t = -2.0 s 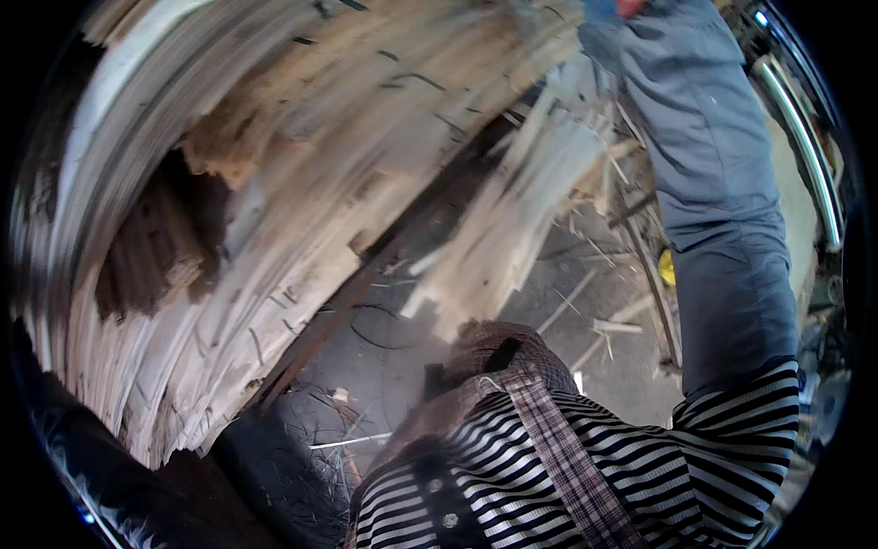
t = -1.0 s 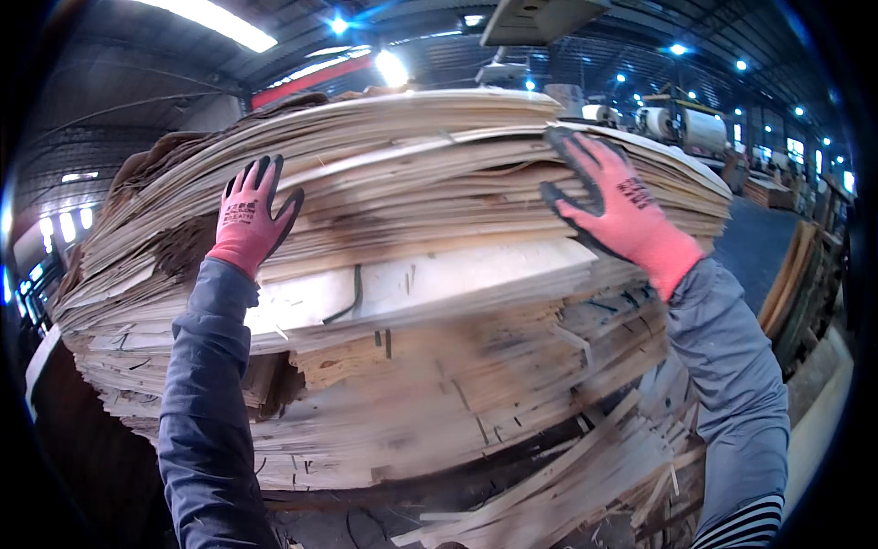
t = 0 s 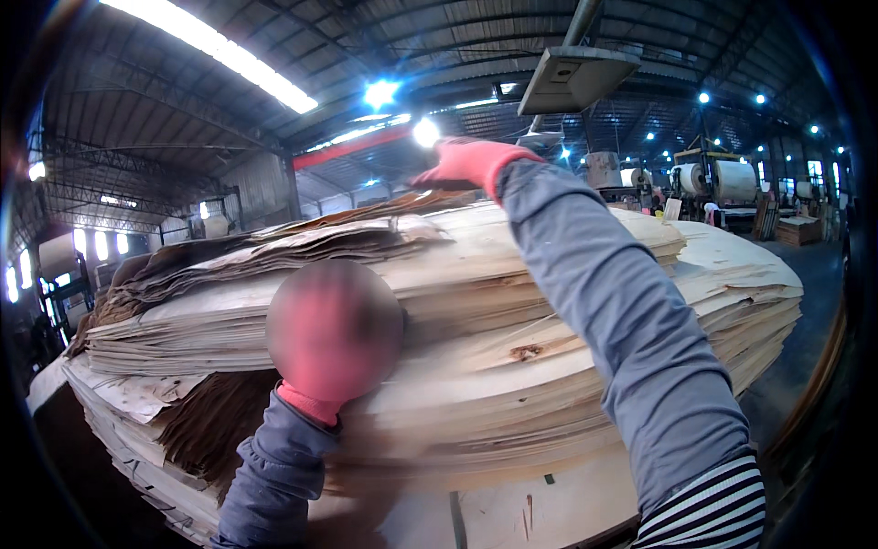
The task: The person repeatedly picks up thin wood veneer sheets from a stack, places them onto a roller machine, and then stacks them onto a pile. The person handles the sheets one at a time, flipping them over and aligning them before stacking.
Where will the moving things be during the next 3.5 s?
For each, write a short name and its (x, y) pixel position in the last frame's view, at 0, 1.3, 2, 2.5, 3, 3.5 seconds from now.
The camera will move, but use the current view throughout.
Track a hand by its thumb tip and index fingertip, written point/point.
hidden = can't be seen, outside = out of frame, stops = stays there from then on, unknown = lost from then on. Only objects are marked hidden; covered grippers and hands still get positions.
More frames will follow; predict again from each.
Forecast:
bundle of wood veneer sheets: (425, 203) (313, 218) (329, 229) (313, 253) (311, 229) (296, 243)
left hand: (385, 325)/(360, 273) (288, 239)/(287, 220) (284, 249)/(291, 236) (265, 255)/(268, 247) (274, 238)/(281, 230) (255, 265)/(262, 253)
right hand: (408, 185)/(428, 141) (365, 218)/(350, 201) (367, 229)/(366, 224) (353, 242)/(347, 231) (360, 217)/(349, 206) (343, 248)/(333, 239)

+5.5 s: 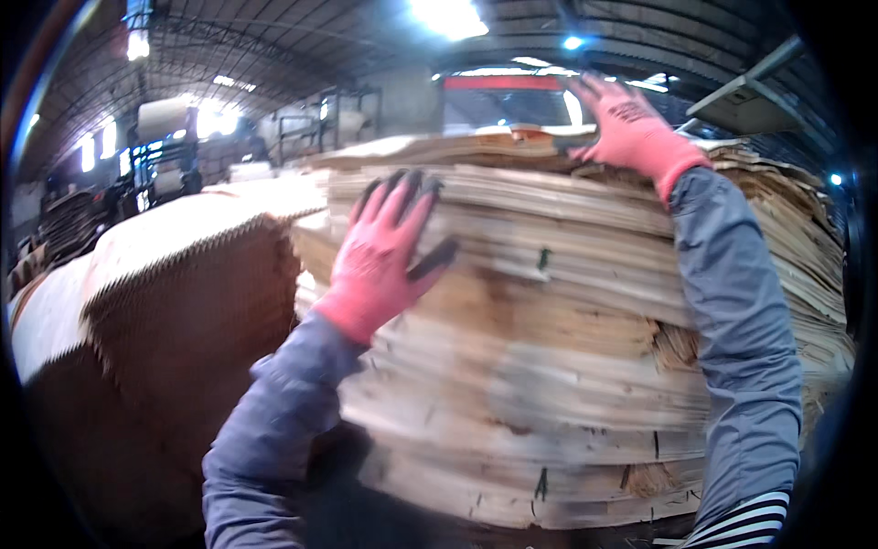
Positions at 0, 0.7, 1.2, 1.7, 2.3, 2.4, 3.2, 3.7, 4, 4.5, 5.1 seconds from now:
bundle of wood veneer sheets: (480, 141) (427, 134) (428, 145) (382, 184) outside (350, 531) (371, 470) outside hidden hidden hidden
left hand: (426, 259)/(421, 193) (480, 234)/(468, 184) (481, 232)/(468, 182) (423, 280)/(416, 233) unknown
right hand: (574, 149)/(569, 75) (533, 184)/(532, 137) (551, 144)/(526, 129) (495, 208)/(483, 169) unknown

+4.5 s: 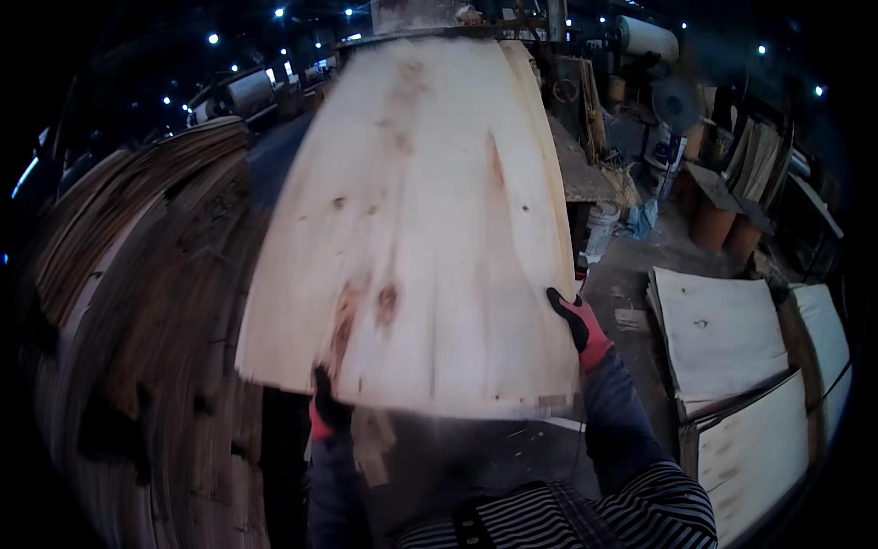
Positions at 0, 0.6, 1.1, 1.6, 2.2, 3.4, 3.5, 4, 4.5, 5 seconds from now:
bundle of wood veneer sheets: (418, 233) (446, 173) (434, 176) (413, 161) stops
pale knotty split veneer sheet: hidden hidden (430, 166) (390, 140) (443, 116) hidden hidden hidden hidden hidden
yellowish veneer sheet: hidden hidden hidden hidden (455, 171) (429, 122) (434, 120) (425, 107) hidden hidden
pale veneer sheet with small knots: hidden hidden hidden hidden hidden (422, 180) (422, 180) (428, 166) (389, 139) (410, 102)
left hand: (320, 383)/(334, 367) (388, 230)/(393, 233) (366, 213)/(359, 212) (339, 155)/(343, 150) (394, 205)/(389, 196) (370, 169)/(373, 169) (367, 181)/(365, 177) (367, 219)/(364, 212) (354, 145)/(360, 142) (349, 201)/(345, 201)
right hand: (553, 304)/(547, 299) (539, 199)/(547, 197) (476, 218)/(482, 191) (463, 174)/(458, 153) (455, 149)/(455, 136) (446, 171)/(442, 161) (451, 166)/(446, 154) (428, 161)/(431, 146) (438, 200)/(443, 173) (438, 164)/(438, 152)

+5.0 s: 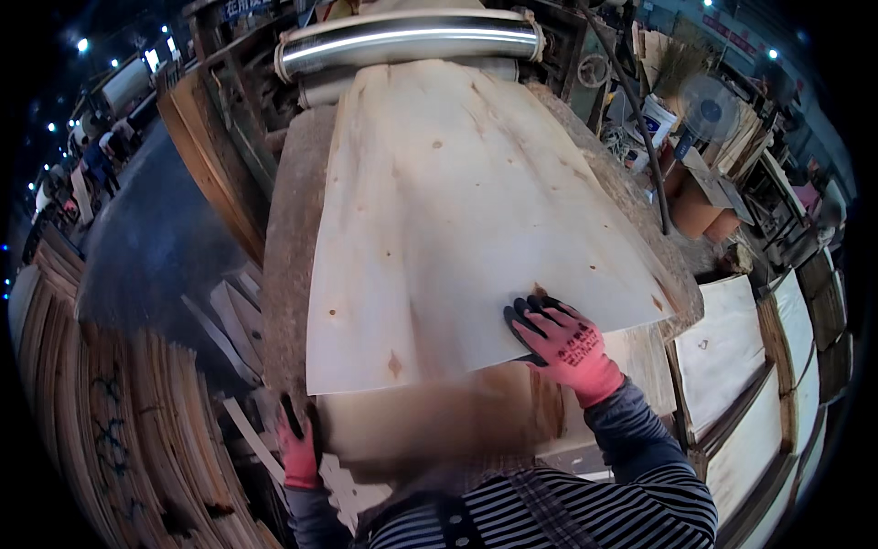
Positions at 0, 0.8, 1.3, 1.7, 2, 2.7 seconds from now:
pale veneer sheet with small knots: (466, 213) (332, 130) (332, 130) hidden hidden hidden
pale veneer sheet with brown stripe: (473, 409) (427, 306) (378, 358) (435, 183) (466, 135) (319, 149)
plain pale veneer sheet: hidden hidden hidden (458, 380) (476, 317) (492, 319)
left hand: (308, 419)/(290, 402) (319, 428)/(326, 410) (323, 508)/(332, 483) (352, 430)/(335, 414) (337, 436)/(339, 416) (394, 536)/(409, 496)
right hand: (525, 362)/(517, 323) (502, 463)/(502, 411) (581, 494)/(596, 454) (505, 328)/(495, 287) (459, 259)/(466, 216) (606, 476)/(625, 441)

